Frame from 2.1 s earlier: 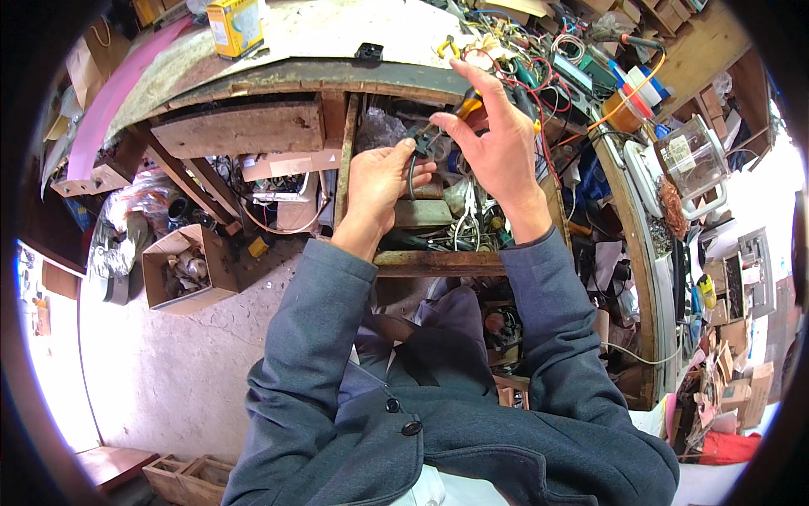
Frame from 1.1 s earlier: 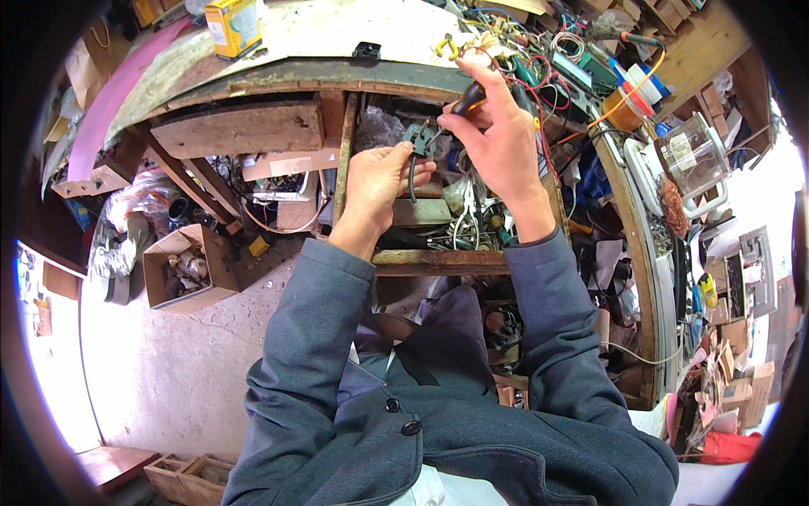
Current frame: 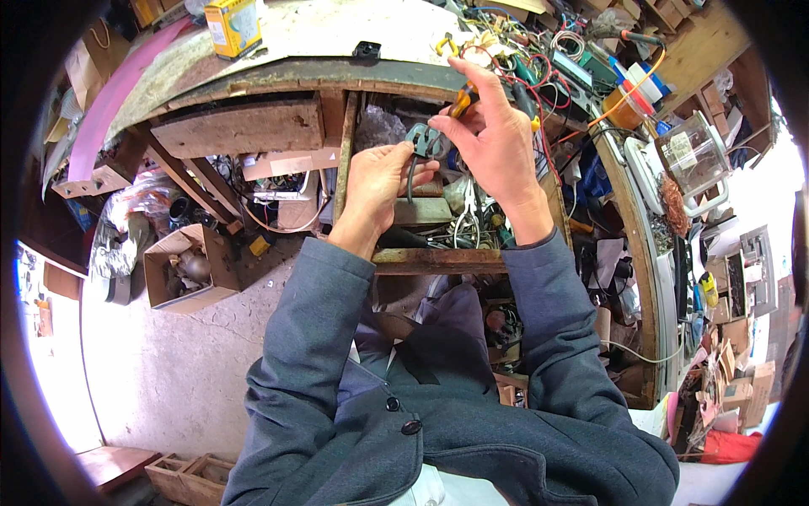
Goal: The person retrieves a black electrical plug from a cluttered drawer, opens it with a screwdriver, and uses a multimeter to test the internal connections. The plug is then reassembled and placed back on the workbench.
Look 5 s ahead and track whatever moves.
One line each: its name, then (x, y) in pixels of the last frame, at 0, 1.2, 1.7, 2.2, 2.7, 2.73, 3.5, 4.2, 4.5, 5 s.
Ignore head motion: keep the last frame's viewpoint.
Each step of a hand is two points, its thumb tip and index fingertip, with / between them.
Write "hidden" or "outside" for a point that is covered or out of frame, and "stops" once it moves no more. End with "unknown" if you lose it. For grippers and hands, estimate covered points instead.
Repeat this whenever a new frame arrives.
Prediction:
orange and black screwdriver: (463, 101) (472, 99) (475, 100) (462, 100) (464, 95) (464, 93) (451, 97) (454, 96) (452, 99) (445, 107)
right hand: (440, 119)/(456, 61) (440, 108)/(470, 57) (443, 110)/(472, 58) (438, 116)/(453, 58) (435, 109)/(460, 56) (434, 108)/(460, 56) (422, 114)/(442, 55) (424, 117)/(445, 53) (421, 118)/(437, 55) (420, 125)/(435, 63)

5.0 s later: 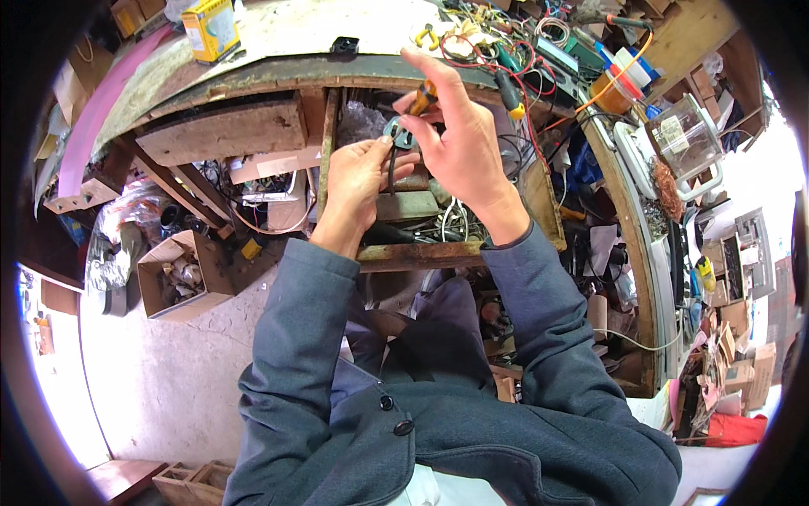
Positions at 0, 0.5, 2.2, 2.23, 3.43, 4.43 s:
black electrical plug with short cord: (398, 133) (397, 134) (423, 129) (423, 129) (399, 137) (388, 140)
orange and black screwdriver: (422, 99) (416, 103) (451, 137) (450, 136) (440, 154) hidden
left hand: (387, 135)/(400, 150) (387, 136)/(402, 149) (425, 152)/(406, 117) (426, 152)/(407, 118) (410, 145)/(393, 132) (376, 132)/(382, 132)
right hand: (398, 119)/(409, 54) (395, 118)/(406, 57) (436, 136)/(431, 130) (435, 136)/(430, 130) (425, 151)/(418, 139) (537, 170)/(538, 145)

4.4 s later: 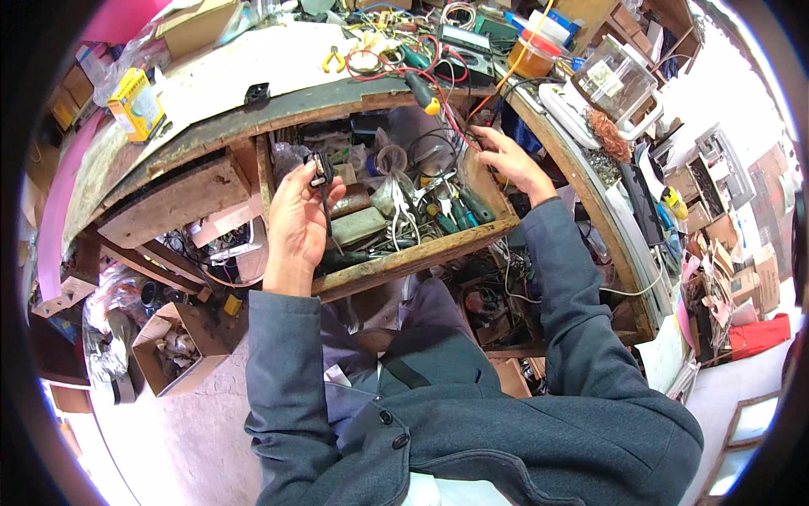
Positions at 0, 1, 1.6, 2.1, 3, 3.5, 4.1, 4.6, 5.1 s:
pair of grey multimeter probes with red and black leads: (475, 142) (443, 153) (403, 183) (400, 147) (390, 137) (391, 137) (392, 136) (389, 138) (386, 141)
left hand: (308, 165)/(313, 163) (307, 170)/(315, 160) (307, 172)/(311, 161) (315, 173)/(315, 164) (317, 178)/(319, 169) stops
right hand: (477, 155)/(472, 131) (413, 79)/(404, 81) (377, 187)/(390, 183) (393, 124)/(390, 135) (382, 118)/(372, 125) (379, 121)/(370, 126) stops

